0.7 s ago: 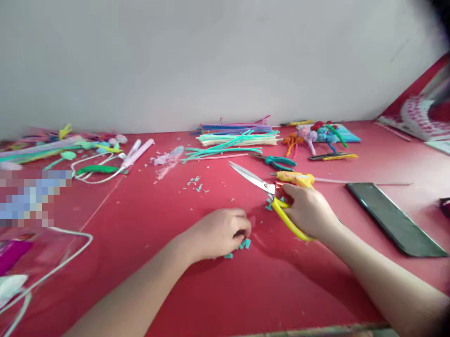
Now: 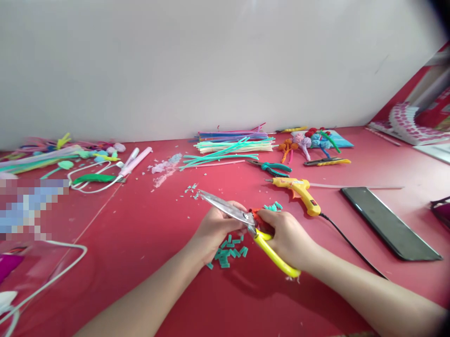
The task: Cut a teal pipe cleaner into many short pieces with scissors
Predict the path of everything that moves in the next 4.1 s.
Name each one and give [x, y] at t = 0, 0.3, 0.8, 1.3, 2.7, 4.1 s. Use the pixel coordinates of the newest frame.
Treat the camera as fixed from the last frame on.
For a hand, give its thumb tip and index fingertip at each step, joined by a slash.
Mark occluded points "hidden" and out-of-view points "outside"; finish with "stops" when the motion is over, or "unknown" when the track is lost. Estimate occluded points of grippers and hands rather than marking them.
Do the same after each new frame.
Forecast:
yellow-handled scissors: [252, 223] [265, 212] [265, 213] [266, 206] [261, 210] [265, 205]
short teal pipe cleaner piece: hidden [255, 222] [258, 223] [240, 200] [224, 192] [245, 207]
left hand: [249, 221]/[248, 215] [255, 223]/[254, 218] [254, 227]/[260, 228] [243, 205]/[243, 206] [224, 196]/[227, 195] [249, 213]/[247, 216]
right hand: [257, 235]/[266, 235] [266, 228]/[270, 228] [268, 227]/[276, 228] [264, 222]/[279, 220] [264, 222]/[275, 221] [263, 223]/[278, 221]

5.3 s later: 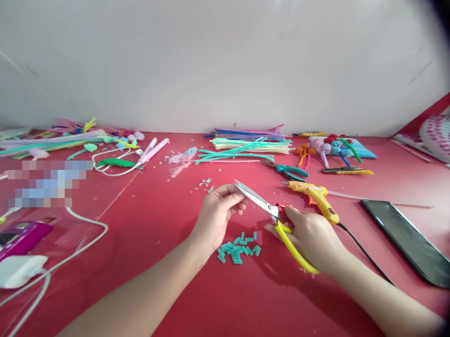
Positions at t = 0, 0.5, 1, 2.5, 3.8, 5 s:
yellow-handled scissors: [274, 213] [273, 211] [282, 202] [272, 212] [274, 213] [286, 210]
short teal pipe cleaner piece: [243, 192] [244, 192] [258, 199] [243, 188] [240, 186] [271, 221]
left hand: [243, 195]/[245, 195] [243, 194]/[245, 195] [258, 205]/[262, 210] [244, 194]/[247, 197] [241, 190]/[245, 194] [266, 224]/[267, 232]
right hand: [273, 226]/[291, 228] [275, 225]/[291, 228] [275, 215]/[283, 221] [273, 225]/[287, 226] [274, 226]/[290, 229] [278, 222]/[279, 227]

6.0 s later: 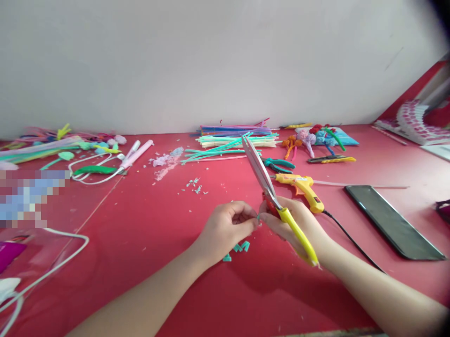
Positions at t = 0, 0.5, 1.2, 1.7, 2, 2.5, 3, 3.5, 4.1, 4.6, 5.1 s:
yellow-handled scissors: [275, 202] [259, 204] [257, 208] [257, 207] [257, 207] [264, 194] [249, 188] [268, 188] [273, 174] [273, 174] [271, 178]
short teal pipe cleaner piece: [259, 219] [223, 186] [219, 188] [219, 187] [219, 187] [226, 189] [245, 205] hidden hidden hidden hidden
left hand: [260, 223]/[257, 226] [225, 191]/[225, 194] [221, 191]/[222, 191] [220, 190]/[221, 191] [219, 190]/[221, 192] [227, 193]/[227, 194] [243, 210]/[246, 213] [227, 196]/[226, 194] [217, 171]/[207, 154] [267, 227]/[261, 185] [233, 204]/[235, 174]
right hand: [263, 216]/[267, 222] [259, 217]/[275, 218] [259, 220]/[272, 220] [260, 220]/[272, 219] [263, 221]/[272, 220] [265, 206]/[276, 209] [250, 204]/[255, 209] [272, 195]/[284, 202] [283, 183]/[286, 187] [281, 187]/[285, 187] [279, 190]/[283, 190]

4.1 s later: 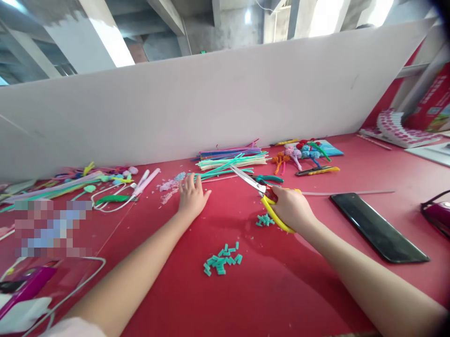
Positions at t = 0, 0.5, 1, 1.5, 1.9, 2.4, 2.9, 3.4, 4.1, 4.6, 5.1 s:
yellow-handled scissors: [262, 190] [262, 191] [260, 194] [259, 196] [257, 198] [259, 193] [260, 195] [258, 201] [259, 204] stops
short teal pipe cleaner piece: hidden hidden hidden hidden hidden [213, 254] [214, 254] [239, 217] [234, 215] [251, 227] [230, 204]
pile of short teal pipe cleaner pieces: [222, 260] [222, 260] [222, 260] [222, 260] [230, 258] [228, 242] stops
left hand: [215, 191]/[205, 177] [259, 240]/[253, 201] [229, 221]/[228, 193] [224, 241]/[226, 240] [240, 266]/[228, 228] [228, 219]/[231, 219] [213, 251]/[216, 252] [237, 221]/[235, 223] [236, 213]/[236, 220] [251, 227]/[250, 231] [231, 208]/[231, 208]
right hand: [270, 198]/[274, 201] [269, 201]/[274, 201] [268, 205]/[272, 204] [267, 205]/[271, 205] [264, 206]/[270, 206] [266, 203]/[272, 204] [266, 204]/[272, 205] [261, 209]/[268, 215] [260, 217]/[266, 221] [257, 222]/[258, 226] [254, 218]/[266, 217]

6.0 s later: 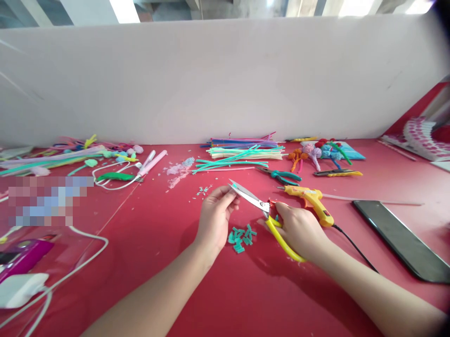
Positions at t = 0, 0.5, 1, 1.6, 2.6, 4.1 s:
yellow-handled scissors: [265, 209] [265, 208] [265, 209] [267, 199] [276, 203] [267, 208]
short teal pipe cleaner piece: [235, 190] [234, 190] [234, 189] [243, 192] [248, 194] [236, 189]
left hand: [237, 193]/[237, 189] [236, 193]/[235, 189] [236, 193]/[235, 189] [244, 196]/[245, 196] [252, 198]/[251, 201] [238, 191]/[240, 188]
right hand: [267, 220]/[279, 220] [266, 220]/[279, 221] [269, 219]/[279, 221] [271, 210]/[278, 214] [272, 216]/[286, 217] [267, 220]/[282, 223]

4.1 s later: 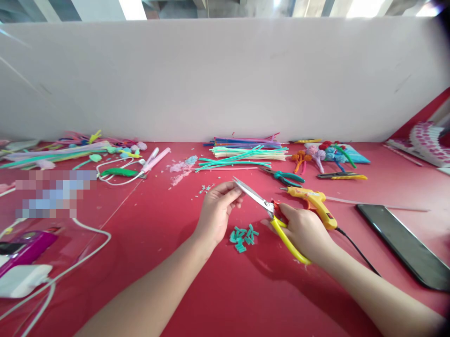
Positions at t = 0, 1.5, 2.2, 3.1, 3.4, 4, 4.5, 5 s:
yellow-handled scissors: [270, 209] [286, 207] [269, 208] [272, 206] [273, 203] [286, 206] [273, 203] [269, 207]
short teal pipe cleaner piece: [240, 188] [273, 219] [240, 188] [241, 188] [249, 193] [272, 216] [251, 196] [240, 192]
left hand: [242, 190]/[243, 187] [276, 221]/[274, 227] [243, 192]/[245, 192] [243, 190]/[245, 191] [252, 197]/[254, 198] [273, 218]/[275, 225] [254, 201]/[252, 199] [243, 195]/[243, 194]
right hand: [269, 220]/[284, 224] [277, 217]/[282, 223] [269, 221]/[283, 220] [273, 218]/[288, 222] [274, 216]/[284, 218] [278, 219]/[282, 223] [271, 218]/[284, 216] [270, 219]/[282, 218]

